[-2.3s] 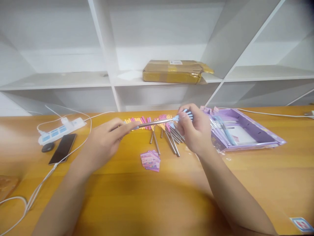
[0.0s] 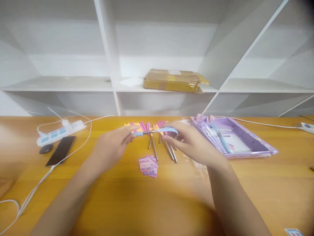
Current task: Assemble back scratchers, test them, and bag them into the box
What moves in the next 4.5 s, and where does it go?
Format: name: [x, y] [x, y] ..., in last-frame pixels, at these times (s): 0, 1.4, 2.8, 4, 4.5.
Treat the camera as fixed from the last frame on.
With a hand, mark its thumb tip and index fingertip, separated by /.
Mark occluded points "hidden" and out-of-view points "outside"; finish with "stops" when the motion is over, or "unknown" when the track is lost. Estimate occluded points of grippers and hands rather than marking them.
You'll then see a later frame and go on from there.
blue telescopic back scratcher: [147, 132] [157, 110] [153, 108] [150, 111] [151, 113]
left hand: [133, 135]/[138, 129] [89, 114]/[88, 114] [79, 119]/[72, 118] [96, 115]/[93, 122] [106, 120]/[108, 119]
right hand: [164, 134]/[160, 132] [233, 108]/[227, 107] [246, 108]/[239, 106] [210, 111]/[208, 110] [209, 112]/[206, 111]

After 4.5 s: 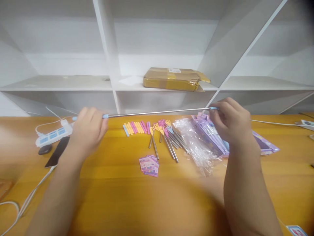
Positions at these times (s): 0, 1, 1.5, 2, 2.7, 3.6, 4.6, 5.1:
blue telescopic back scratcher: [152, 112] [141, 134] [142, 135] [141, 136] [141, 135] [141, 126] [139, 108] [163, 112]
left hand: [106, 120]/[108, 119] [136, 136]/[136, 135] [137, 138]/[137, 136] [138, 139]/[137, 136] [135, 138]/[136, 134] [121, 130]/[125, 129] [75, 115]/[74, 115] [92, 118]/[95, 117]
right hand: [211, 111]/[208, 110] [161, 135]/[159, 138] [159, 138]/[160, 140] [161, 140]/[162, 144] [164, 140]/[165, 145] [169, 129]/[173, 133] [224, 105]/[212, 105] [246, 113]/[232, 111]

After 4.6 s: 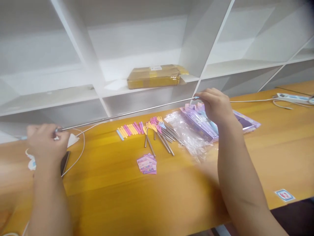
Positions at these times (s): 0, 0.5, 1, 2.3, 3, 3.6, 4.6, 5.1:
blue telescopic back scratcher: [125, 114] [148, 114] [150, 116] [131, 150] [131, 139] [131, 138] [142, 112] [139, 104]
left hand: [63, 132]/[62, 133] [80, 133]/[84, 131] [86, 136]/[93, 137] [131, 151]/[135, 156] [123, 143]/[122, 146] [124, 142]/[120, 143] [56, 131]/[55, 131] unknown
right hand: [201, 98]/[192, 99] [222, 101]/[210, 101] [206, 103]/[200, 105] [143, 148]/[140, 151] [149, 139]/[147, 141] [148, 133]/[146, 135] [220, 89]/[217, 94] [226, 86]/[225, 80]

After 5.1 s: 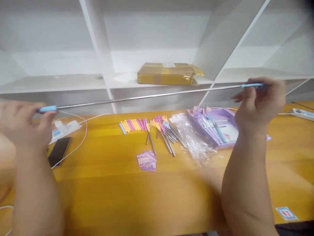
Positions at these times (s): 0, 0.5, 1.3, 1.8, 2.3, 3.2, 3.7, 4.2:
blue telescopic back scratcher: [147, 97] [155, 93] [163, 100] [169, 102] [144, 108] [133, 130] [135, 131] [137, 115]
right hand: [250, 88]/[250, 81] [265, 85]/[272, 79] [246, 95]/[259, 90] [266, 94]/[287, 91] [200, 99]/[201, 96] [158, 126]/[151, 127] [152, 131]/[151, 132] [190, 109]/[179, 110]

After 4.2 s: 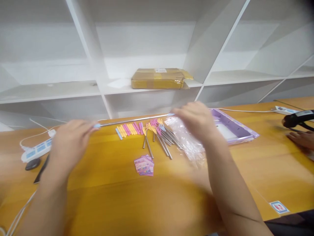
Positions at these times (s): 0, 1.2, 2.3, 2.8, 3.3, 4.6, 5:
blue telescopic back scratcher: [132, 121] [145, 105] [145, 109] [135, 115] [135, 142] [129, 143] [131, 143]
left hand: [93, 128]/[95, 125] [65, 116]/[64, 114] [71, 122]/[75, 119] [83, 126]/[85, 123] [130, 144]/[127, 148] [130, 148]/[126, 140] [131, 150]/[128, 138]
right hand: [182, 113]/[172, 114] [237, 98]/[229, 93] [216, 101]/[213, 94] [198, 106]/[189, 102] [151, 144]/[147, 140] [192, 137]/[192, 134] [194, 136]/[194, 137]

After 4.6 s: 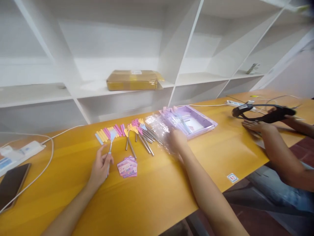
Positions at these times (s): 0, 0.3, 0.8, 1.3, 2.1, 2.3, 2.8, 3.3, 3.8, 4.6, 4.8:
blue telescopic back scratcher: [110, 149] [113, 149] [113, 150] [125, 155] [131, 154] [153, 135] [130, 163] [128, 161] [130, 157] [128, 159] [127, 160]
clear plastic bag: hidden hidden [174, 133] [142, 120] [120, 166] [113, 160] [88, 156] [97, 155] [99, 153] [101, 151] [104, 153]
left hand: [111, 155]/[107, 146] [113, 156]/[109, 145] [111, 156]/[117, 157] [128, 171]/[129, 162] [134, 177]/[138, 180] [119, 161]/[121, 165] [87, 150]/[91, 152] [99, 152]/[102, 152] [108, 155]/[105, 149] [112, 158]/[110, 152] [115, 160]/[113, 154]
right hand: [170, 134]/[170, 132] [172, 133]/[172, 134] [177, 123]/[177, 123] [149, 139]/[151, 138] [130, 156]/[127, 161] [151, 139]/[146, 144] [129, 166]/[127, 167] [130, 164]/[128, 165] [134, 158]/[129, 158] [131, 160]/[131, 142] [130, 162]/[131, 142]

